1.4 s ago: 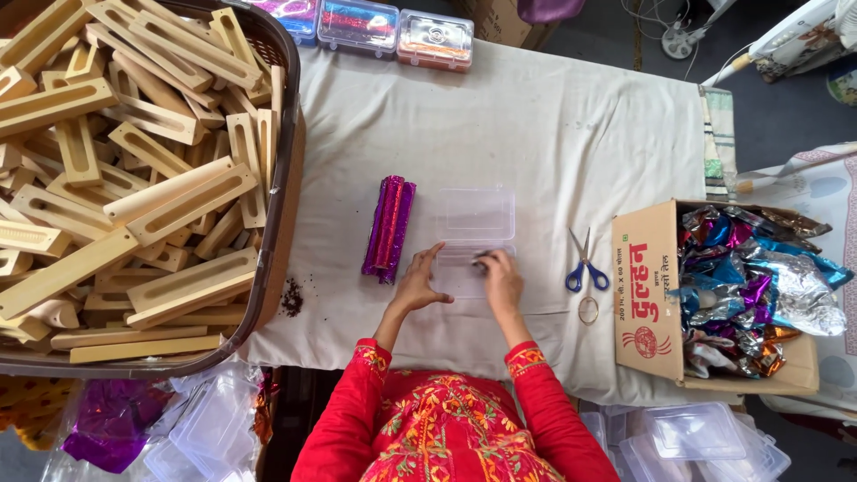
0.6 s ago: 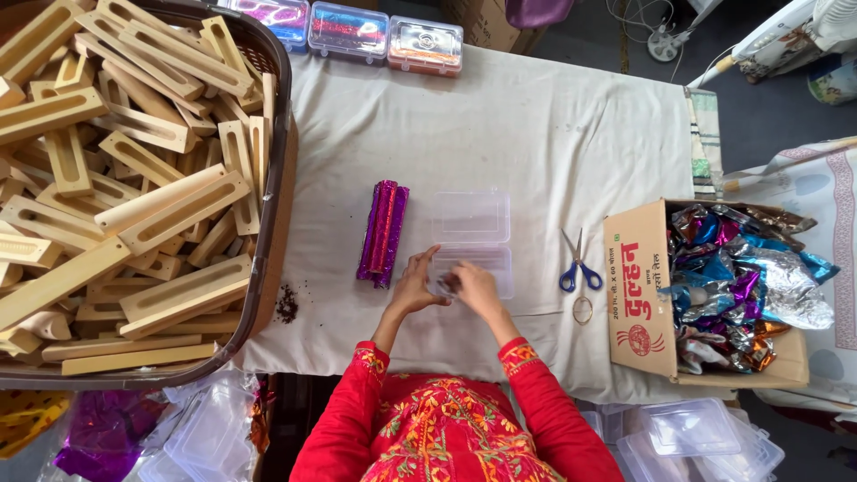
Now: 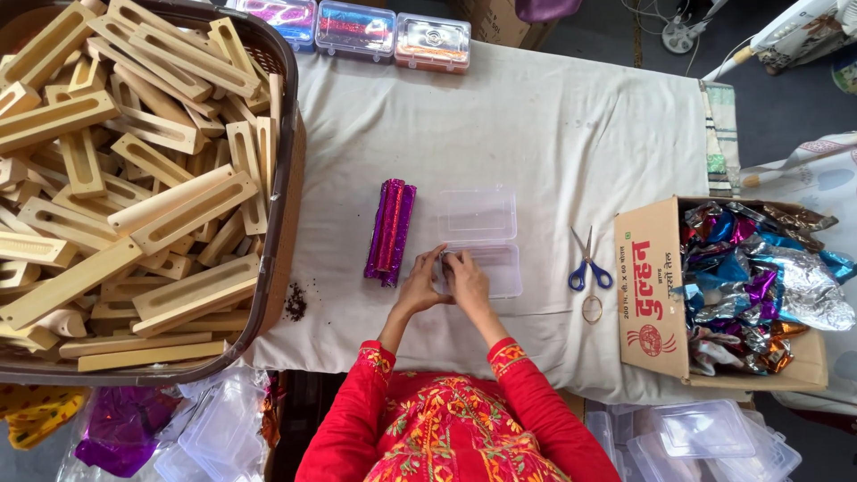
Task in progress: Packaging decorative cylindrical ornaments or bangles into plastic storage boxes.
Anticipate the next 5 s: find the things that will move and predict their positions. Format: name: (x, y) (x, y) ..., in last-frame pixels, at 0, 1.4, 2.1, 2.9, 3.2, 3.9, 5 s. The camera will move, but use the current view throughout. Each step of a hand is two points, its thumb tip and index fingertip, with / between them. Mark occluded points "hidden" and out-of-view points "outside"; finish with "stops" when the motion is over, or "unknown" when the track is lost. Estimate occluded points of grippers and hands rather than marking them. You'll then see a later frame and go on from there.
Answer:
small crumpled patterned cloth: (449, 264) (452, 274) (480, 260) (491, 276) (455, 262) (460, 271) (461, 259)
right hand: (448, 269)/(447, 259) (457, 279)/(450, 271) (487, 267)/(479, 256) (494, 285)/(487, 287) (465, 268)/(456, 258) (465, 281)/(461, 275) (459, 266)/(460, 258)

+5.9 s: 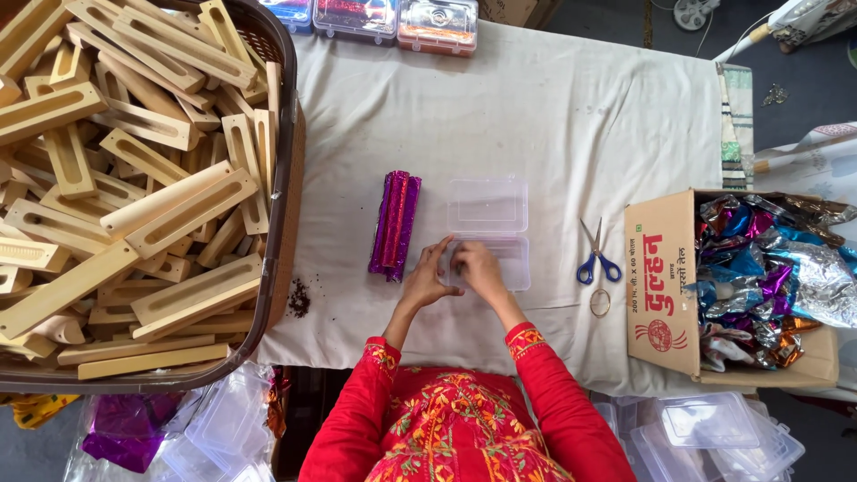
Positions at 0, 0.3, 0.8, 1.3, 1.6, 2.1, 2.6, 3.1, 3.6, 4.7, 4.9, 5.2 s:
small crumpled patterned cloth: (457, 262) (500, 250) (470, 275) (459, 261) (493, 253) (459, 277) (494, 257) (477, 271) (459, 256) (505, 258) (477, 252) (462, 267)
right hand: (466, 266)/(456, 262) (506, 257)/(500, 244) (480, 277)/(475, 273) (465, 265)/(457, 258) (498, 260)/(494, 243) (464, 279)/(472, 273) (496, 265)/(495, 251) (483, 280)/(479, 279) (464, 267)/(458, 261) (507, 255)/(507, 248) (476, 253)/(479, 249) (466, 273)/(462, 255)

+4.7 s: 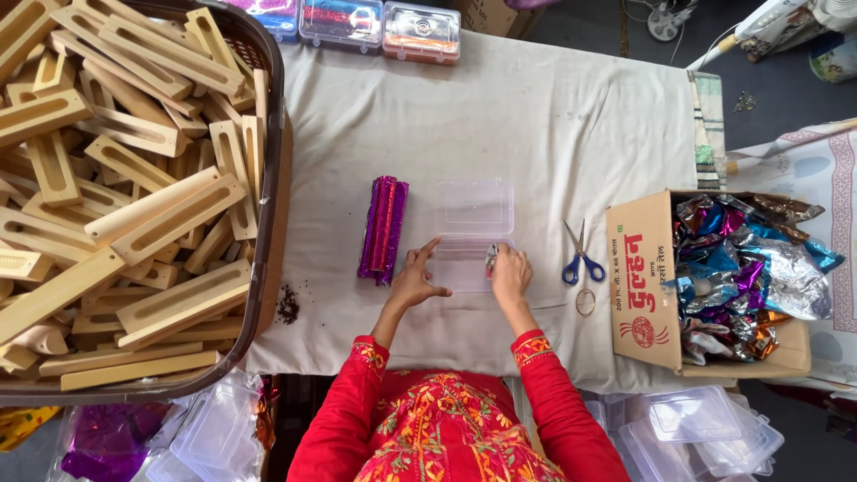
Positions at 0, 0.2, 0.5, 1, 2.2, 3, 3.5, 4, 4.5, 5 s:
small crumpled patterned cloth: (493, 258) (465, 251) (451, 267) (461, 277) (327, 191) (318, 190) stops
pink foil-wrapped roll: (384, 226) (384, 226) (384, 226) (384, 226) (384, 226) (390, 209) (402, 226) (452, 264) (459, 280) (465, 269)
left hand: (450, 297)/(438, 236) (449, 297)/(438, 236) (453, 299)/(442, 237) (453, 297)/(441, 233) (327, 199)/(318, 184) (399, 233)/(376, 196) (402, 236)/(372, 215) (441, 268)/(429, 249) (447, 267)/(458, 263) (452, 270)/(448, 258)
right hand: (495, 255)/(495, 248) (464, 253)/(468, 249) (454, 273)/(450, 255) (466, 278)/(461, 274) (454, 298)/(463, 269) (454, 295)/(459, 263) (452, 296)/(465, 261) (461, 284)/(466, 259) (468, 289)/(471, 270) (480, 280)/(478, 261)

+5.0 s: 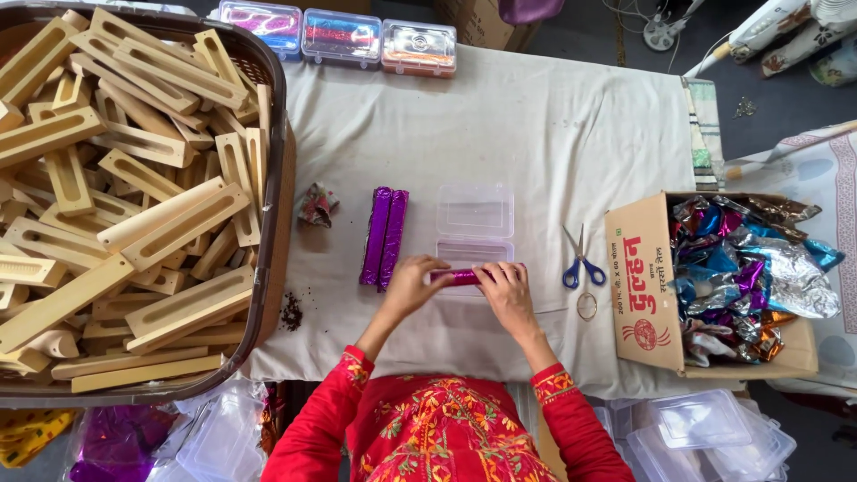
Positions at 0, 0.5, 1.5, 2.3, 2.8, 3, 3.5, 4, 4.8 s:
pink foil-wrapped roll: (462, 277) (473, 268) (481, 255) (473, 253) stops
purple foil-wrapped roll: (394, 241) (394, 241) (394, 241) (394, 241) (394, 241) (394, 241) (394, 241) (397, 241) (415, 255)
left hand: (449, 279)/(445, 266) (462, 277)/(463, 260) (458, 265)/(460, 249) (454, 263)/(456, 230) (457, 259)/(458, 238) (457, 260)/(458, 234) (400, 249)/(391, 237) (402, 257)/(398, 237) (420, 272)/(405, 253)
right hand: (477, 287)/(474, 268) (488, 280)/(500, 247) (511, 284)/(515, 258) (509, 286)/(502, 262) (508, 286)/(496, 268) (509, 286)/(499, 264) (508, 281)/(504, 263) stops

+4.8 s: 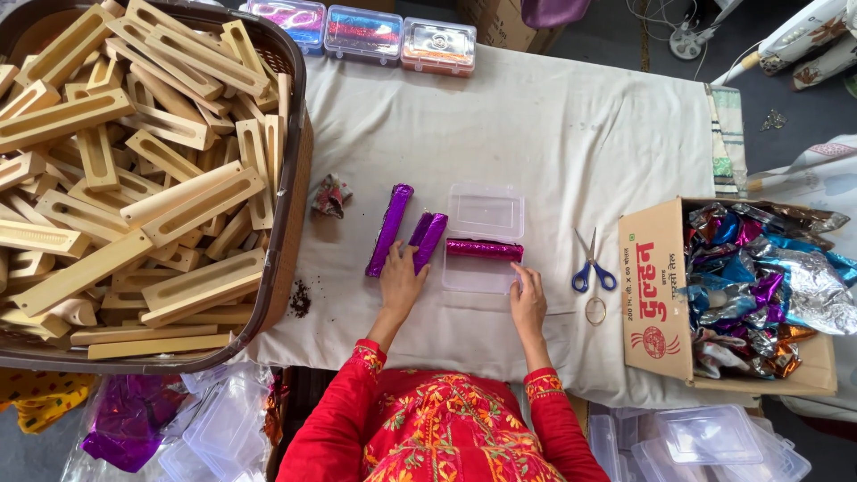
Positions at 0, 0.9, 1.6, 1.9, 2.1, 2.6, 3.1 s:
purple foil-wrapped roll: (423, 249) (469, 268) (478, 261) (480, 259) (480, 257) (477, 259) (475, 264)
left hand: (427, 267)/(414, 247) (467, 270)/(476, 251) (476, 261)/(488, 245) (477, 262)/(493, 246) (478, 262)/(494, 249) (478, 264)/(490, 256) (478, 265)/(490, 249)
right hand: (515, 281)/(514, 263) (514, 280)/(521, 259) (515, 287)/(535, 262) (515, 285)/(533, 262) (516, 285)/(532, 262) (513, 282)/(526, 263) (497, 276)/(506, 247)

